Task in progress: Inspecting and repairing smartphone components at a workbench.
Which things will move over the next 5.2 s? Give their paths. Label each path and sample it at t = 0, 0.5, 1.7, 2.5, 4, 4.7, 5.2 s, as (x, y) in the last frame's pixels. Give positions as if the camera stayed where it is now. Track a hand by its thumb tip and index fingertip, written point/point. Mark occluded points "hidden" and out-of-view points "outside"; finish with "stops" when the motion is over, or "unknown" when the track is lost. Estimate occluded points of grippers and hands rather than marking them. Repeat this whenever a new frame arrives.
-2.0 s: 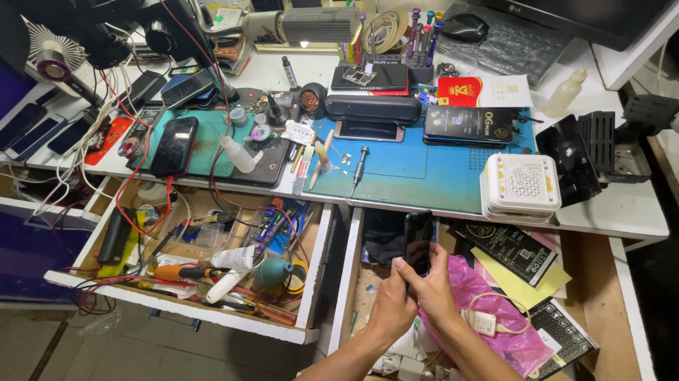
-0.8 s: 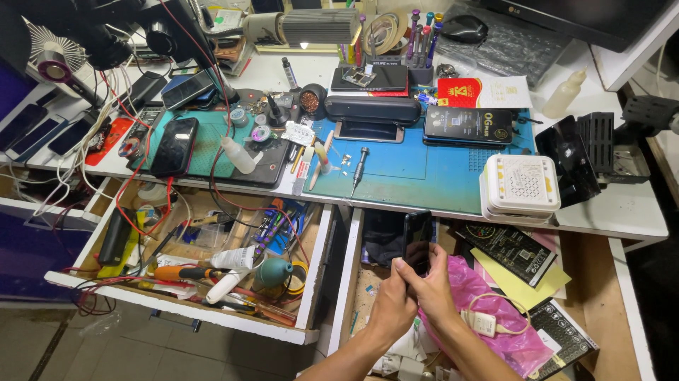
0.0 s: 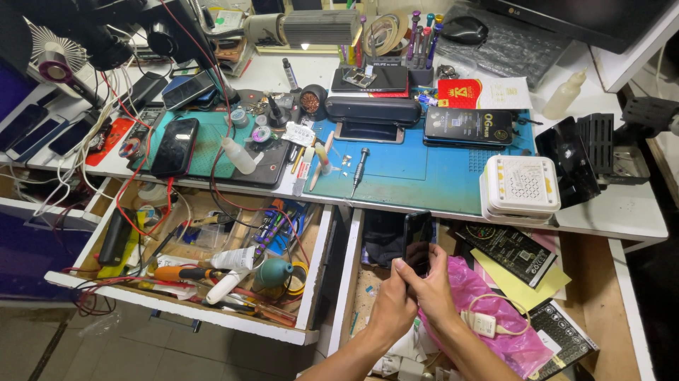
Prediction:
black smartphone: (417, 243) (418, 243) (403, 218) (427, 187) stops
left hand: (409, 288)/(411, 278) (408, 289)/(410, 280) (423, 258)/(379, 210) (408, 194)/(404, 186) (256, 125)/(268, 126) (251, 119)/(260, 122) (411, 230)/(411, 220)
right hand: (398, 261)/(422, 244) (399, 262)/(423, 244) (424, 255)/(421, 234) (441, 244)/(435, 228) (432, 252)/(420, 244) (431, 254)/(420, 246) (447, 239)/(431, 232)

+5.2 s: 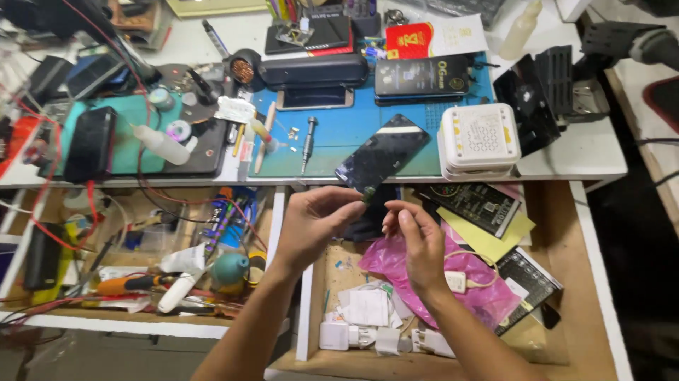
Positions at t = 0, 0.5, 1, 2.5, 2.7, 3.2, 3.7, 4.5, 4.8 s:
small green circuit board: (368, 194) (398, 214) (391, 218) (398, 219) (398, 218) (390, 210) (376, 222) (386, 220) (387, 223)
left hand: (363, 207)/(362, 195) (378, 216)/(390, 216) (375, 215)/(382, 219) (388, 224)/(384, 217) (389, 224)/(382, 213) (383, 219)/(377, 213) (365, 211)/(369, 206) (287, 184)/(299, 208) (298, 213)/(285, 200)
right hand: (403, 211)/(387, 205) (416, 212)/(395, 209) (410, 219)/(392, 215) (417, 208)/(407, 222) (418, 208)/(408, 221) (408, 212)/(396, 221) (382, 224)/(378, 235) (393, 216)/(383, 228) (391, 218)/(383, 229)

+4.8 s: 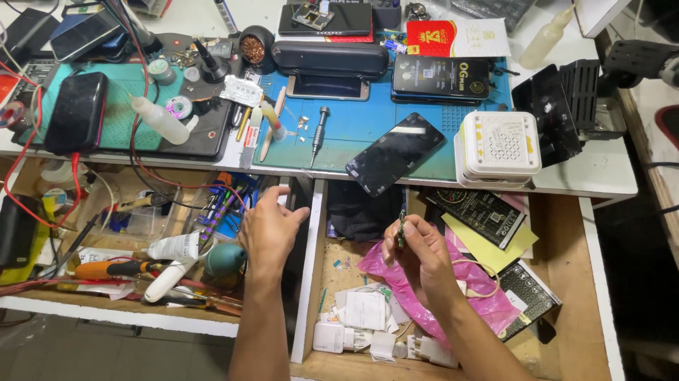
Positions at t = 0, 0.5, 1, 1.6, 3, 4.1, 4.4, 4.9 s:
small green circuit board: (401, 229) (384, 240) (403, 226) (413, 230) (409, 225) (395, 220) stops
left hand: (302, 209)/(288, 194) (385, 225)/(388, 227) (389, 219)/(392, 228) (394, 230)/(397, 240) (392, 221)/(396, 230) (385, 217)/(387, 215) (384, 215)/(385, 212) (386, 219)/(386, 223)
right hand: (405, 224)/(395, 235) (385, 235)/(380, 244) (421, 219)/(410, 237) (438, 216)/(426, 237) (430, 216)/(413, 217) (408, 222)/(402, 235) (403, 224)/(397, 238) (405, 228)/(400, 243)

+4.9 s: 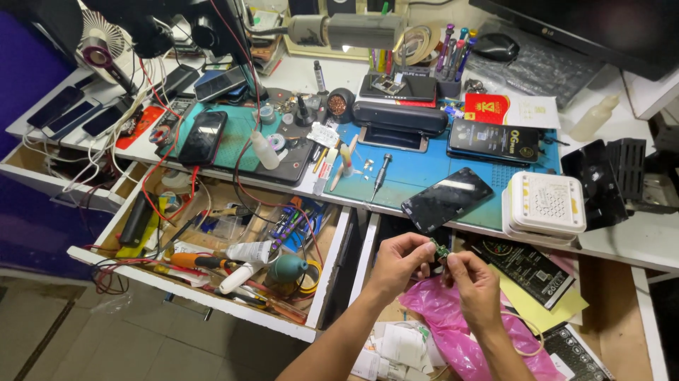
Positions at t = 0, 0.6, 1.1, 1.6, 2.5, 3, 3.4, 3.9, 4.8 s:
small green circuit board: (440, 252) (436, 250) (404, 227) (239, 202) hidden hidden hidden hidden hidden
left hand: (434, 247)/(433, 250) (436, 250)/(431, 255) (396, 219)/(397, 217) (224, 198)/(232, 197) (308, 122)/(309, 132) (277, 107)/(281, 102) (281, 113)/(283, 110) (290, 102)/(266, 105) (491, 343)/(519, 317)
right hand: (450, 258)/(444, 271) (446, 257)/(439, 273) (440, 258)/(425, 263) (434, 260)/(423, 266) (432, 263)/(421, 267) (428, 263)/(417, 271) (428, 262)/(417, 267) (425, 265)/(419, 265) (524, 326)/(506, 266)

